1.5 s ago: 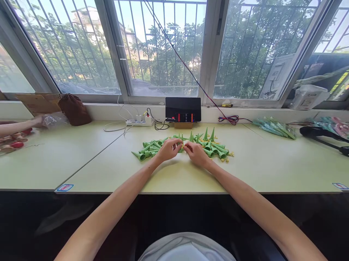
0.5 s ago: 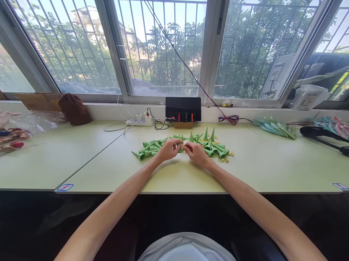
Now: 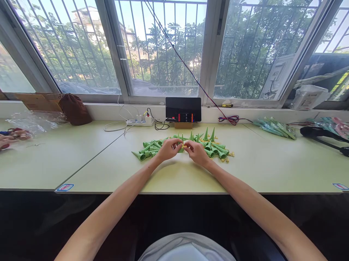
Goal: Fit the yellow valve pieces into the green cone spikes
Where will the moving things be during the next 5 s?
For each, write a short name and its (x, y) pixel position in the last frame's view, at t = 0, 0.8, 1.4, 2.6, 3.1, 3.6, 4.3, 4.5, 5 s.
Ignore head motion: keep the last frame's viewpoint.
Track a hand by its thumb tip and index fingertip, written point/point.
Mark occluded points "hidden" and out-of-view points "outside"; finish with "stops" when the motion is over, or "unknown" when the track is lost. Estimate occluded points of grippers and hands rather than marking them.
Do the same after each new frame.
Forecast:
right hand: (184, 147)/(183, 148) (184, 148)/(184, 150) (184, 145)/(187, 154) (183, 148)/(184, 150) (183, 148)/(184, 150) (184, 148)/(187, 153) (183, 148)/(185, 152) (184, 146)/(187, 154) (183, 147)/(187, 155)

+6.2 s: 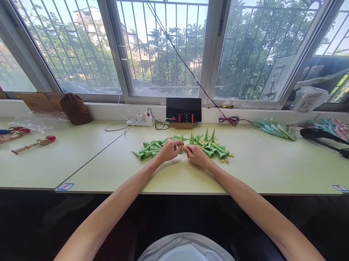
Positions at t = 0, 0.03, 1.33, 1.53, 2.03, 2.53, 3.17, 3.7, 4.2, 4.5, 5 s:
right hand: (184, 148)/(187, 155) (184, 148)/(188, 155) (184, 150)/(184, 151) (184, 149)/(185, 152) (185, 147)/(187, 154) (185, 148)/(186, 154) (184, 152)/(183, 156) (183, 156)/(186, 167) (184, 152)/(186, 163) (187, 151)/(188, 160) (185, 150)/(190, 158)

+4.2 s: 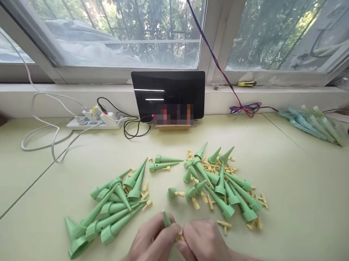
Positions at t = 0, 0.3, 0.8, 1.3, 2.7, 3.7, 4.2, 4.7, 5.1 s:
green cone spike: (167, 221) (175, 220) (172, 218) (171, 218) (169, 201) stops
yellow valve piece: (181, 236) (189, 229) (182, 228) (179, 222) (179, 203) stops
green cone spike: (121, 224) (121, 224) (121, 224) (121, 224) (121, 224) (121, 228) (121, 230) (142, 208) (151, 207)
left hand: (170, 234)/(180, 231) (172, 229)/(185, 227) (170, 221)/(182, 221) (168, 215)/(179, 213) (163, 200)/(162, 178) (152, 190)/(154, 178) (143, 209)/(123, 221) (142, 211)/(131, 226) (150, 209)/(143, 220)
right hand: (181, 245)/(185, 250) (189, 234)/(191, 248) (183, 226)/(193, 240) (183, 224)/(195, 239) outside outside outside stops

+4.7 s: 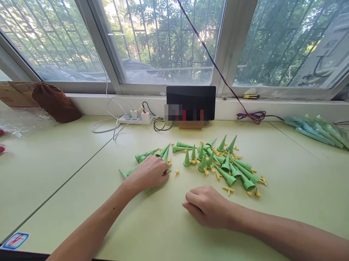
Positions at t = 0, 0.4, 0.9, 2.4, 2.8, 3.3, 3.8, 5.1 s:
green cone spike: (165, 173) (173, 169) (182, 179) (184, 175) (184, 173) (186, 174) (187, 173) (191, 176)
left hand: (166, 171)/(159, 178) (173, 167)/(168, 173) (180, 170)/(181, 171) (183, 175)/(183, 178) (182, 173)/(182, 177) (184, 174)/(185, 177) (184, 174)/(186, 176) (190, 178)/(191, 176)
right hand: (187, 204)/(196, 210) (187, 204)/(197, 210) (187, 204)/(196, 209) (184, 203)/(192, 206) (185, 202)/(193, 206) (185, 202)/(193, 206) (184, 201)/(193, 205) (220, 175)/(224, 178)

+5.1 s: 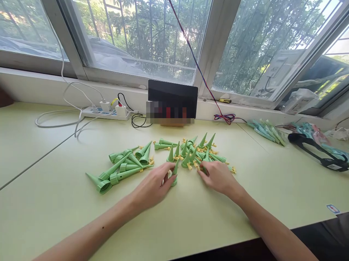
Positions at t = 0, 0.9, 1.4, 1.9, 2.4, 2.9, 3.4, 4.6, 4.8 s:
left hand: (174, 176)/(175, 174) (174, 164)/(171, 166) (173, 164)/(171, 167) (173, 164)/(172, 168) (172, 165)/(167, 170) (172, 168)/(168, 172) (173, 168)/(167, 173) (175, 165)/(171, 167) (176, 166)/(170, 169)
right hand: (201, 171)/(204, 173) (203, 167)/(205, 174) (204, 172)/(204, 174) (205, 172)/(206, 178) (190, 178)/(189, 180) (179, 179)/(177, 182) (179, 176)/(174, 176) (182, 175)/(176, 174) (182, 175)/(177, 175)

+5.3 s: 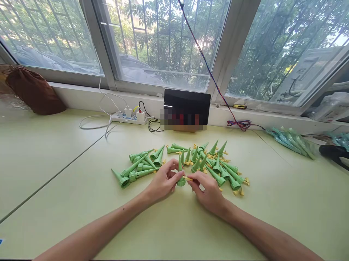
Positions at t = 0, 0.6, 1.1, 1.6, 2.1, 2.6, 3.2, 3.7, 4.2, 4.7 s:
left hand: (186, 171)/(178, 173) (186, 177)/(183, 178) (184, 176)/(181, 178) (184, 175)/(181, 176) (185, 179)/(182, 181) (185, 176)/(182, 177) (184, 180)/(185, 174) stops
right hand: (191, 181)/(186, 180) (191, 181)/(187, 185) (190, 180)/(188, 185) (188, 185)/(188, 184) (189, 182)/(192, 192) (188, 180)/(187, 184) (190, 178)/(191, 186) (191, 177)/(194, 188) stops

